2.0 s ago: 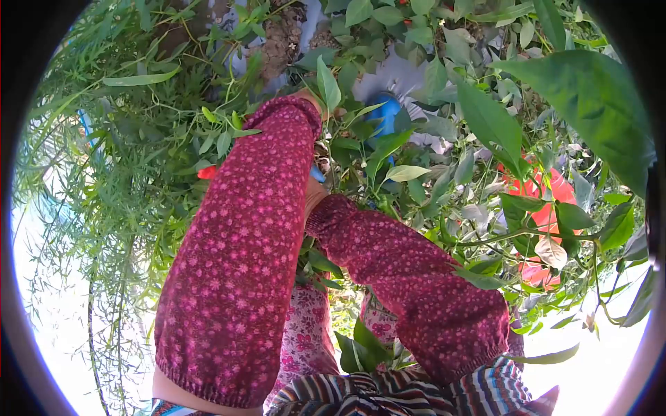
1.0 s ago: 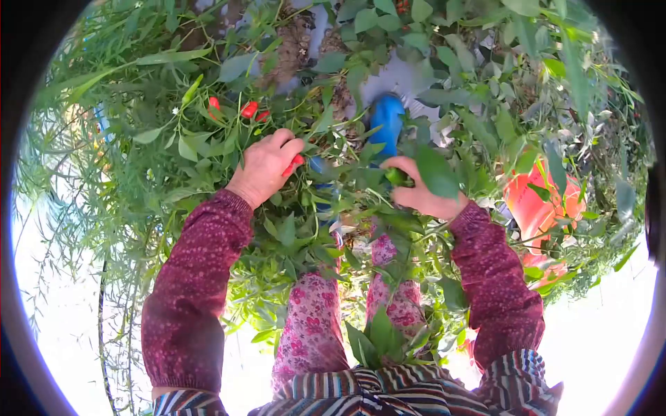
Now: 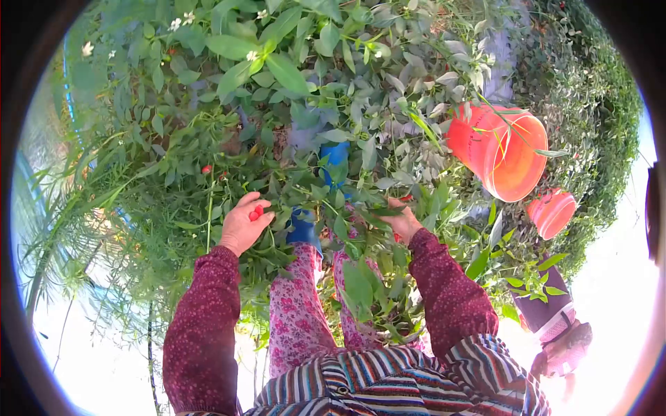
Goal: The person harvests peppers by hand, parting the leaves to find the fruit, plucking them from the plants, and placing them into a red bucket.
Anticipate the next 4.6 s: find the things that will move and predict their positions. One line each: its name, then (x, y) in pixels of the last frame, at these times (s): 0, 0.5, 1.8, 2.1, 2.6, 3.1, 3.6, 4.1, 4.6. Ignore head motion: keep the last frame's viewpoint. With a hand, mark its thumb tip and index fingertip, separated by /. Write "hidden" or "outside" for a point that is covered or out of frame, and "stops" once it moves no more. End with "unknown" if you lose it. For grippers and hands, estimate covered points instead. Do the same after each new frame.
bunch of red peppers: (256, 213) (329, 111) (479, 129) (472, 141) (463, 182) (458, 174) (474, 179) stops
handful of green and red peppers: (402, 203) hidden (522, 190) hidden hidden hidden hidden hidden hidden
leafy sprig with a small green pepper: hidden (348, 172) (472, 175) (463, 185) (449, 213) (445, 209) (467, 199) (470, 203) (467, 170)
left hand: (271, 216)/(265, 206) (362, 113)/(364, 118) (489, 146)/(480, 144) (480, 157)/(472, 155) (469, 199)/(463, 191) (464, 195)/(458, 180) (470, 189)/(477, 163) (469, 179)/(490, 149) (463, 177)/(453, 175)
right hand: (375, 215)/(376, 194) (388, 232)/(386, 217) (537, 192)/(531, 178) (536, 198)/(524, 182) (434, 235)/(432, 227) (476, 199)/(469, 188) (477, 175)/(471, 166) stops

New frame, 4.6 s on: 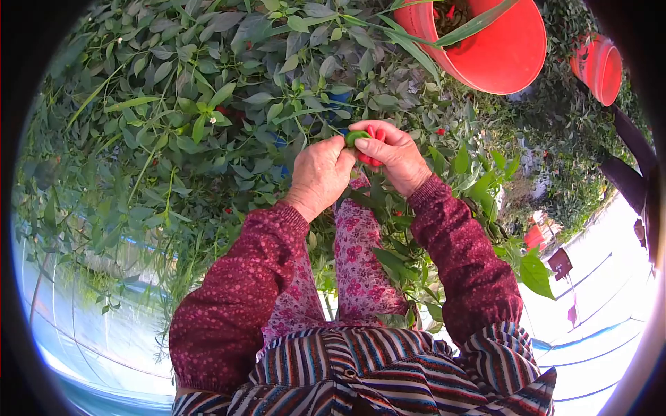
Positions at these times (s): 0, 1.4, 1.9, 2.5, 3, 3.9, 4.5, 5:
left hand: (352, 150)/(343, 154) (305, 199)/(309, 193) (287, 173)/(278, 162) (256, 125)/(258, 119) (260, 130)/(258, 127) (280, 135)/(280, 120) (261, 131)/(270, 123) (251, 139)/(261, 138)
right hand: (361, 139)/(356, 129) (290, 159)/(280, 146) (285, 156)/(294, 156) (303, 133)/(298, 136) (270, 171)/(282, 169) (253, 173)/(264, 173) (301, 142)/(300, 141) (281, 169)/(286, 160)

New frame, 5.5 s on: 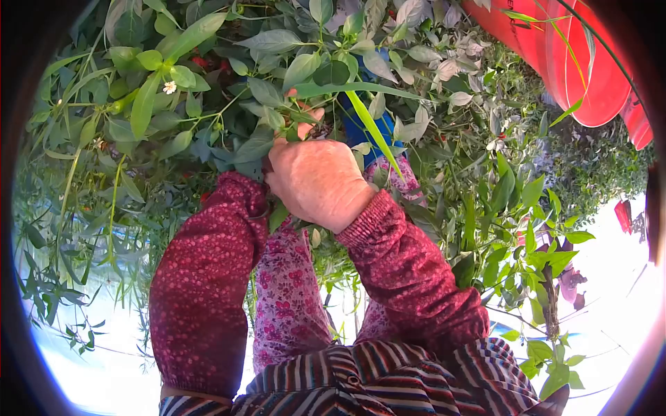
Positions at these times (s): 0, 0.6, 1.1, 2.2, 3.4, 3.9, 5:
left hand: (307, 122)/(320, 123) (333, 173)/(339, 179) (315, 87)/(314, 91) (298, 101)/(300, 99) (356, 76)/(373, 68) (320, 137)/(344, 108) (300, 173)/(292, 164)
right hand: (279, 177)/(290, 167) (254, 206)/(272, 196) (256, 197)/(267, 180) (279, 160)/(282, 140) (284, 190)/(284, 185) (402, 60)/(388, 55) (329, 82)/(302, 69)

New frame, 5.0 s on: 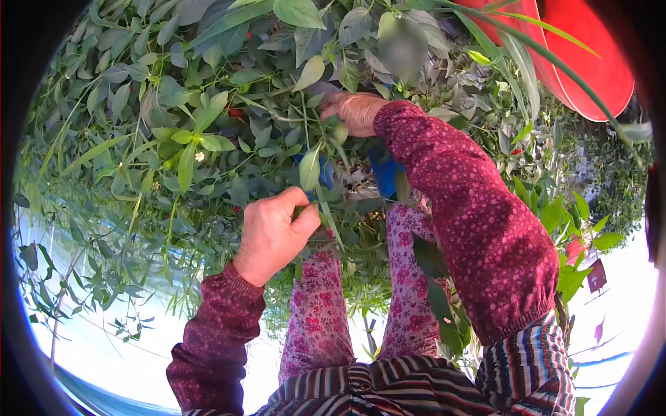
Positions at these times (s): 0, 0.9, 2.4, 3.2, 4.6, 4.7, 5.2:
left hand: (309, 212)/(304, 204) (312, 187)/(317, 179) (316, 147)/(315, 144) (267, 83)/(267, 80) (404, 129)/(391, 114) (389, 140)/(384, 125) (349, 165)/(354, 158)
right hand: (343, 128)/(320, 120) (352, 120)/(346, 108) (361, 121)/(365, 112) (372, 157)/(370, 145) (440, 165)/(425, 164) (466, 150)/(451, 148) (383, 169)/(370, 149)

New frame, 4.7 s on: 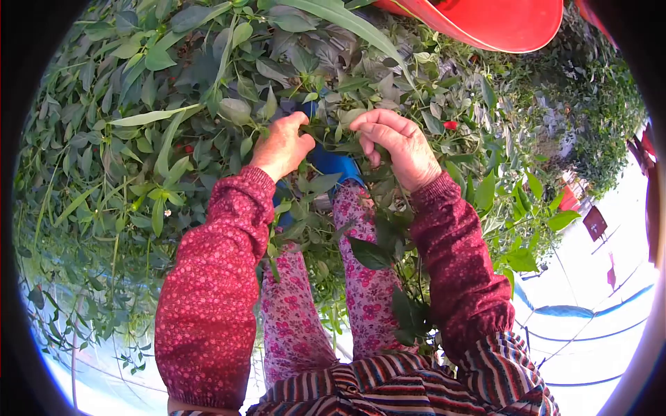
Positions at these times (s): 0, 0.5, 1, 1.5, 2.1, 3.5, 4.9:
left hand: (306, 142)/(302, 130) (273, 175)/(278, 167) (281, 167)/(286, 152) (316, 80)/(313, 67) (256, 127)/(276, 101) (269, 97)/(271, 63) (237, 182)/(241, 169)
right hand: (365, 129)/(352, 132) (304, 170)/(289, 155) (307, 192)/(311, 181) (320, 201)/(321, 190) (413, 159)/(393, 149) (383, 120)/(384, 98) (334, 35)/(321, 20)

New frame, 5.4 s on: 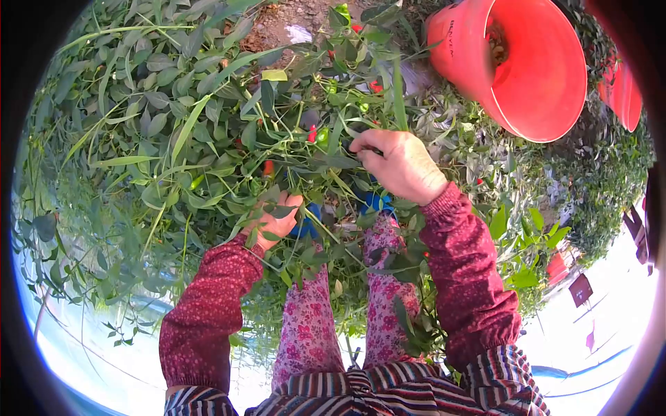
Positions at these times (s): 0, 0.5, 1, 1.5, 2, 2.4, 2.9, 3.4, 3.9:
bunch of green peppers: (322, 137) (322, 137) (322, 137) (322, 137) (322, 137) (321, 172) (320, 237) (310, 110) (368, 168)
left hand: (283, 211)/(288, 202) (279, 219)/(281, 203) (278, 218)/(279, 207) (280, 218)/(278, 206) (256, 262)/(258, 245) (279, 217)/(287, 183) (349, 249)/(355, 224) (358, 98)/(359, 88) (414, 164)/(404, 164)
right hand: (370, 156)/(364, 146) (391, 101)/(384, 104) (360, 89)/(360, 88) (287, 104)/(309, 76) (284, 153)/(289, 135) (289, 151)/(293, 130) (289, 146)/(295, 133) (348, 123)/(350, 99) (399, 173)/(377, 164)

